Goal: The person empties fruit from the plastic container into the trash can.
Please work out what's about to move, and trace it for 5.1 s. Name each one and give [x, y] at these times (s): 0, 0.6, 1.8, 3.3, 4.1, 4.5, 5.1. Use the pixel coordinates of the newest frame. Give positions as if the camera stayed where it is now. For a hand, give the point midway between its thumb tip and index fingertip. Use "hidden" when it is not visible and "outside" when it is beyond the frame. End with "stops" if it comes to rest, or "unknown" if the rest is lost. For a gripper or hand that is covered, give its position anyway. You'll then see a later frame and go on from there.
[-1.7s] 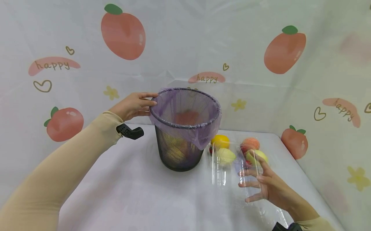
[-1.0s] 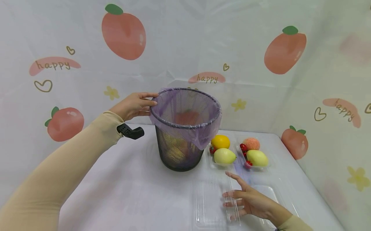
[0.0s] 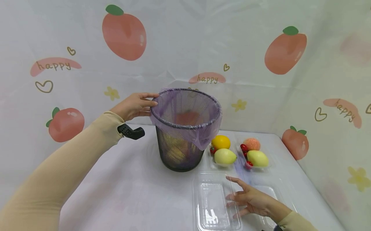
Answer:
right hand: [228, 188] [228, 189] [256, 153] [264, 158] [265, 155] [262, 152] [265, 152]

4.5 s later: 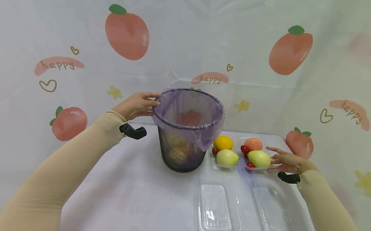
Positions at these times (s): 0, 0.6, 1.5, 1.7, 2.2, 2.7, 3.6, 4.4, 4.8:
clear plastic container: [256, 155] [255, 155] [267, 145] [269, 138] [267, 128] [260, 116] [241, 94] [228, 87] [222, 86]
pink peach: [253, 145] [252, 145] [267, 135] [269, 129] [269, 117] [262, 105] [243, 80] [227, 74] [218, 75]
pale yellow mango: [259, 159] [257, 158] [269, 148] [270, 142] [269, 132] [262, 121] [243, 99] [228, 93] [224, 94]
bunch of red cherries: [245, 151] [244, 151] [255, 139] [257, 132] [254, 121] [246, 111] [226, 90] [212, 86] [207, 88]
right hand: [266, 154] [269, 154] [281, 145] [283, 139] [284, 127] [278, 114] [258, 89] [242, 83] [236, 82]

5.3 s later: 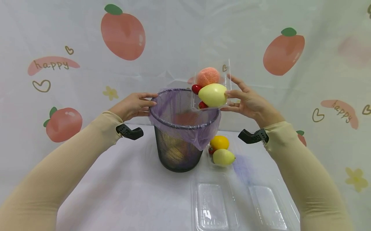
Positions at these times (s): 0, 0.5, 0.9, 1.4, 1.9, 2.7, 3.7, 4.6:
clear plastic container: [212, 87] [207, 89] [206, 87] [205, 87] [204, 87] [205, 86] [209, 83] [238, 74]
pink peach: [208, 78] [202, 80] [202, 79] [200, 79] [200, 80] [199, 79] hidden hidden
bunch of red cherries: [198, 90] [192, 94] [192, 93] [191, 94] [191, 97] [189, 103] hidden [175, 154]
right hand: [225, 83] [219, 84] [218, 83] [217, 84] [216, 85] [216, 84] [220, 79] [254, 75]

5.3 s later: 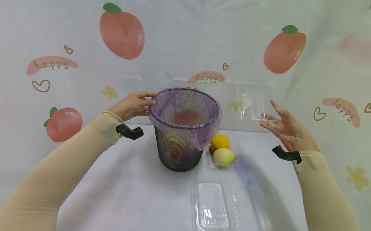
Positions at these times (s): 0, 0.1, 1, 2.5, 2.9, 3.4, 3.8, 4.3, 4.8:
clear plastic container: [257, 102] [259, 106] [260, 145] [254, 155] stops
right hand: [272, 105] [274, 110] [273, 145] [272, 152] [273, 155] [274, 157] [274, 158] [274, 158] [280, 152]

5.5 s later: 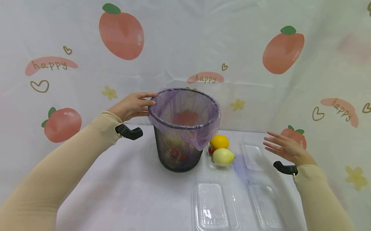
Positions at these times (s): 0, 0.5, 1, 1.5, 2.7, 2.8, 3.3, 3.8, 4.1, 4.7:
clear plastic container: [221, 156] [221, 156] [221, 156] [221, 156] [221, 154] [221, 154] [220, 154] [228, 148] [237, 144] [253, 128]
orange-yellow lemon: [219, 142] [219, 142] [219, 142] [219, 142] [219, 142] [219, 142] [219, 142] [227, 137] [236, 131] [251, 115]
pale green pear: [223, 157] [223, 157] [223, 157] [223, 157] [222, 157] [222, 157] [221, 156] [229, 151] [239, 147] [255, 132]
red strawberry: [211, 150] [211, 150] [211, 150] [211, 150] [210, 151] [210, 151] [210, 151] [218, 145] [226, 140] [238, 124]
right hand: [270, 136] [249, 137] [236, 139] [232, 142] [229, 147] [229, 146] [229, 144] [238, 139] [248, 135] [265, 118]

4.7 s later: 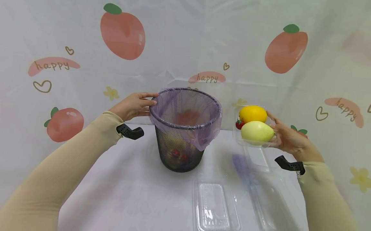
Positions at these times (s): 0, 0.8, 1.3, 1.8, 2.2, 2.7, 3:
clear plastic container: [254, 128] [249, 99] [235, 89] [224, 87] [220, 85] [214, 86] [212, 85]
orange-yellow lemon: [253, 115] [249, 84] [236, 75] [226, 74] [221, 71] [213, 73] [211, 72]
pale green pear: [257, 132] [249, 102] [234, 94] [223, 95] [218, 93] [213, 96] [211, 96]
red strawberry: [240, 124] [232, 97] [220, 90] hidden hidden hidden hidden
right hand: [267, 118] [264, 83] [249, 72] [238, 69] [229, 67] [221, 68] [219, 68]

